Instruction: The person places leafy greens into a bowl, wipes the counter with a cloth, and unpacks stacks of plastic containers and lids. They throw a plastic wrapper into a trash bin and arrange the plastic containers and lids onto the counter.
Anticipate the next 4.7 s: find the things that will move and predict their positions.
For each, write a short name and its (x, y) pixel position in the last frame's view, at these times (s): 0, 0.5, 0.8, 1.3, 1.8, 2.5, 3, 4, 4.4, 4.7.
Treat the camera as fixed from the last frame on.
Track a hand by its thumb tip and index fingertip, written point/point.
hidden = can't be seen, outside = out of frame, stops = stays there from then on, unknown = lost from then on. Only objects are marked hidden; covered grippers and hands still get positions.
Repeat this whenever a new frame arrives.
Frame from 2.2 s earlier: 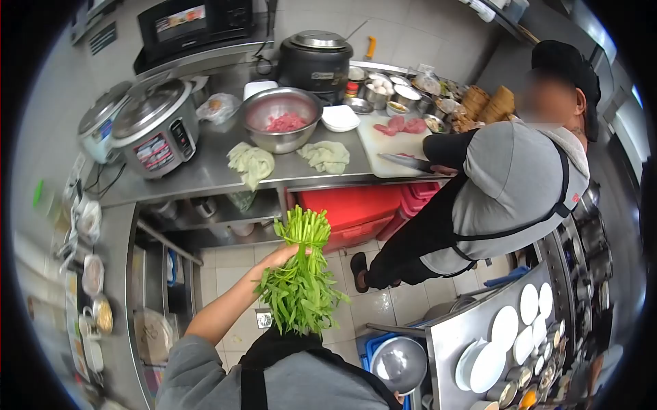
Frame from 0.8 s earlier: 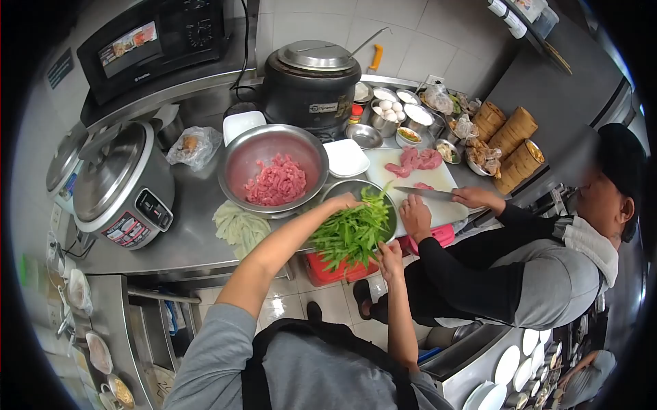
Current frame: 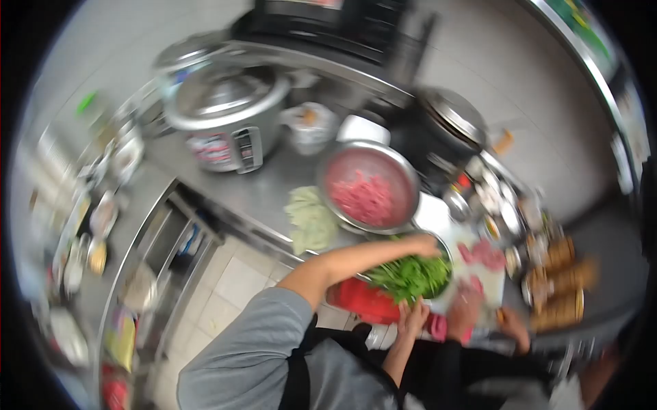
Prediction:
left hand: (440, 255)/(425, 252) (213, 313)/(212, 307) (162, 399)/(155, 392) outside unknown
right hand: (420, 299)/(421, 301) (332, 295)/(334, 290) (200, 334)/(201, 315) (104, 382)/(89, 370) unknown

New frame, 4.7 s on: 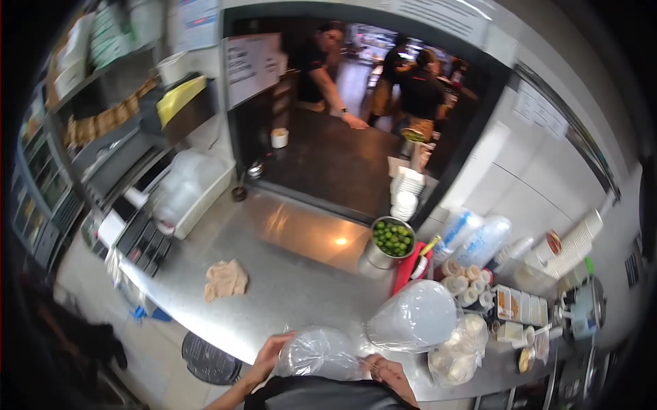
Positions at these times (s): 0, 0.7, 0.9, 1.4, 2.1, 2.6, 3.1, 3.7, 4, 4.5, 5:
beige cloth: (225, 280) (225, 280) (225, 280) (225, 280) (225, 280) (225, 280) (228, 320) (236, 394) (211, 374) (237, 290) (254, 230)
stack of clear plastic containers: (318, 355) (340, 325) (338, 327) (312, 299) (313, 318) stops
clear plastic wrapper: (318, 355) (302, 325) (316, 339) (309, 323) (307, 343) (297, 345) (303, 329) stops
left hand: (288, 355)/(291, 338) (297, 343)/(302, 321) (278, 339)/(277, 315) (285, 321)/(282, 306) (281, 318)/(285, 309) (266, 330)/(265, 315) (231, 329)/(226, 321) (219, 400)/(220, 397) (191, 364)/(193, 360) (189, 325)/(184, 308) (160, 321)/(162, 316)
right hand: (379, 372)/(375, 381) (328, 349)/(327, 316) (374, 356)/(384, 317) (340, 322)/(339, 310) (351, 317)/(341, 303) (341, 357)/(341, 343) (271, 388)/(248, 364) (247, 386)/(240, 377) (224, 356)/(215, 350) (225, 281)/(241, 264) (234, 222)/(248, 211)

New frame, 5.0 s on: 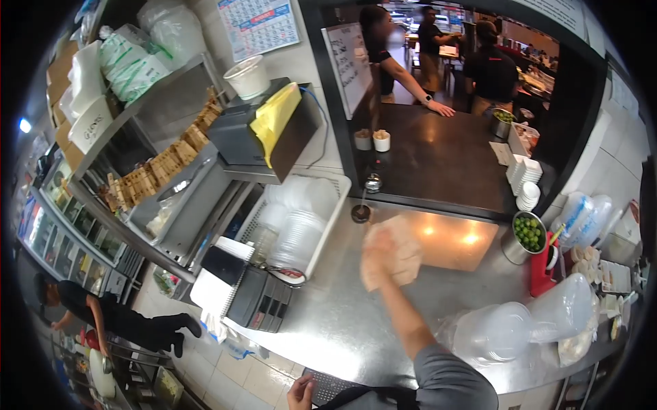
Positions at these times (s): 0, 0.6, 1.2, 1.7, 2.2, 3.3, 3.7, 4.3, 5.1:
beige cloth: (393, 253) (460, 380) (520, 349) (504, 375) stops
stack of clear plastic containers: (496, 332) (496, 332) (488, 322) (498, 325) (485, 323) (512, 346) (508, 345) (499, 335) (514, 353)
clear plastic wrapper: (459, 336) (459, 336) (460, 346) (474, 354) (461, 340) (461, 340) (461, 340) (445, 339) (455, 340)
left hand: (310, 385)/(309, 378) (402, 372)/(405, 355) (442, 354)/(454, 319) (465, 331)/(464, 314) (434, 340)/(437, 326) (469, 347)/(469, 329) (469, 341)/(474, 331) (451, 336)/(449, 330) (445, 342)/(450, 332)
right hand: (368, 249)/(382, 233) (455, 394)/(447, 380) (505, 351)/(508, 341) (531, 326)/(520, 315) (520, 340)/(516, 330) (522, 371)/(550, 335) (511, 372)/(541, 335) (491, 364)/(512, 323) (510, 374)/(534, 336)

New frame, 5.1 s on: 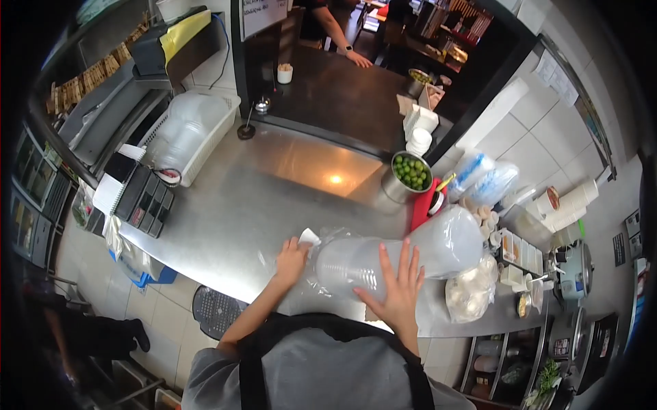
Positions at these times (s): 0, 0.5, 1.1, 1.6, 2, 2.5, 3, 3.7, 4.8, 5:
stack of clear plastic containers: (361, 268) (371, 269) (369, 268) (367, 269) (370, 271) (381, 275) (373, 168) (368, 171) stops
stack of clear plastic containers: (447, 242) (447, 242) (447, 242) (447, 242) (447, 242) (447, 242) (447, 242) (447, 242) (444, 242) (427, 259)
stack of round plastic lids: hidden hidden hidden hidden hidden hidden (365, 259) (343, 264) (321, 249) (321, 249)
clear plastic wrapper: (316, 258) (319, 257) (320, 254) (320, 254) (320, 254) (320, 254) (320, 254) (341, 255) (318, 252) (318, 252)
clear plastic wrapper: (447, 244) (447, 244) (447, 244) (447, 244) (447, 244) (447, 244) (447, 244) (447, 244) (444, 247) (429, 263)
left hand: (303, 257)/(309, 247) (312, 272)/(312, 268) (327, 273)/(326, 249) (325, 274)/(325, 248) (316, 274)/(318, 250) (326, 274)/(334, 269) (344, 174)/(349, 179) (320, 272)/(312, 244) (418, 230)/(418, 221) (396, 227)/(396, 231)
right hand: (358, 292)/(383, 250) (372, 292)/(405, 251) (376, 290)/(410, 249) (374, 291)/(406, 251) (388, 299)/(422, 260) (396, 312)/(431, 267) (363, 176)/(388, 137) (349, 274)/(369, 259) (453, 271)/(449, 261) (445, 271)/(437, 265)

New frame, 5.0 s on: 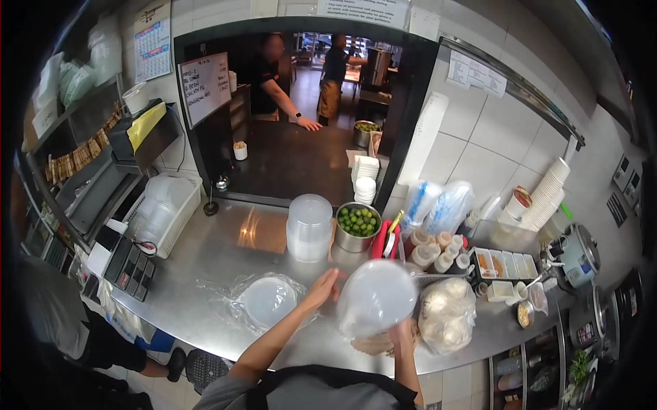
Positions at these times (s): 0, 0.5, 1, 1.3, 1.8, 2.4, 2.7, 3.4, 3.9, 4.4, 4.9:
stack of clear plastic containers: (378, 298) (351, 331) (347, 332) (350, 334) (346, 325) (364, 315) (362, 317) (375, 324) (356, 296) (362, 279) (372, 286)
clear plastic wrapper: (376, 301) (352, 331) (347, 332) (354, 334) (347, 327) (315, 336) (305, 321) (330, 349) (307, 303) (320, 288) (325, 303)
left hand: (338, 274)/(343, 278) (340, 309)/(345, 309) (329, 318)/(335, 314) (326, 314)/(334, 311) (311, 315)/(321, 302) (319, 352)/(319, 335) (299, 324)/(294, 306) (326, 327)/(327, 322) (329, 325)/(314, 291) (347, 312)/(332, 282) (347, 334)/(337, 323)
right hand: (402, 307)/(396, 302) (370, 310)/(365, 311) (389, 339)/(382, 340) (410, 345)/(406, 349) (374, 330)/(370, 317) (329, 354)/(312, 319) (341, 351)/(328, 310) (385, 343)/(387, 291) (405, 289)/(399, 274) (396, 290)/(389, 288) (387, 287)/(401, 252)

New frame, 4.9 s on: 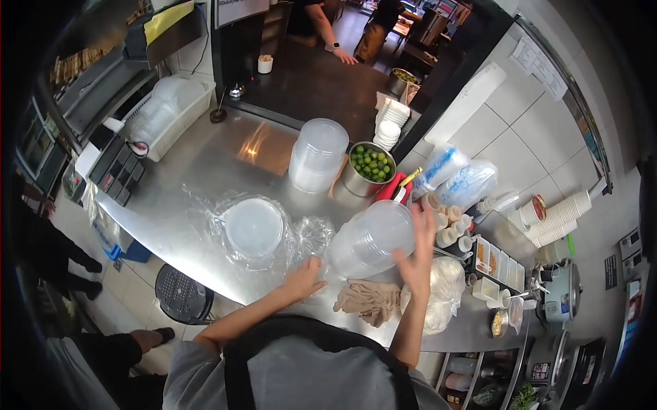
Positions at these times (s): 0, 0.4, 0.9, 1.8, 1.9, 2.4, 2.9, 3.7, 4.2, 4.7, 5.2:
stack of clear plastic containers: (374, 239) (371, 235) (382, 241) (371, 116) (351, 113) (333, 124) stops
short stack of clear containers: hidden hidden hidden (365, 249) (365, 249) (365, 249) (365, 249) (378, 246) (355, 230) (306, 228) (269, 209)
clear plastic wrapper: (313, 242) (310, 262) stops
left hand: (327, 282)/(319, 268) (349, 257)/(346, 225) (344, 239)/(343, 230) (332, 115)/(323, 111) (313, 109)/(314, 110) (328, 94)/(332, 89) (327, 135)/(310, 101) (360, 220)/(368, 210) (329, 217)/(331, 201) (269, 220)/(284, 216) (235, 239)/(238, 208)
right hand: (390, 245)/(417, 210) (368, 251)/(387, 210) (415, 250)/(405, 238) (414, 132)/(399, 119) (389, 119)/(374, 112) (336, 102)/(338, 92) (349, 195)/(358, 148) (383, 280)/(415, 228) (358, 264)/(394, 214) (316, 265)/(317, 201) (294, 228)/(309, 168)

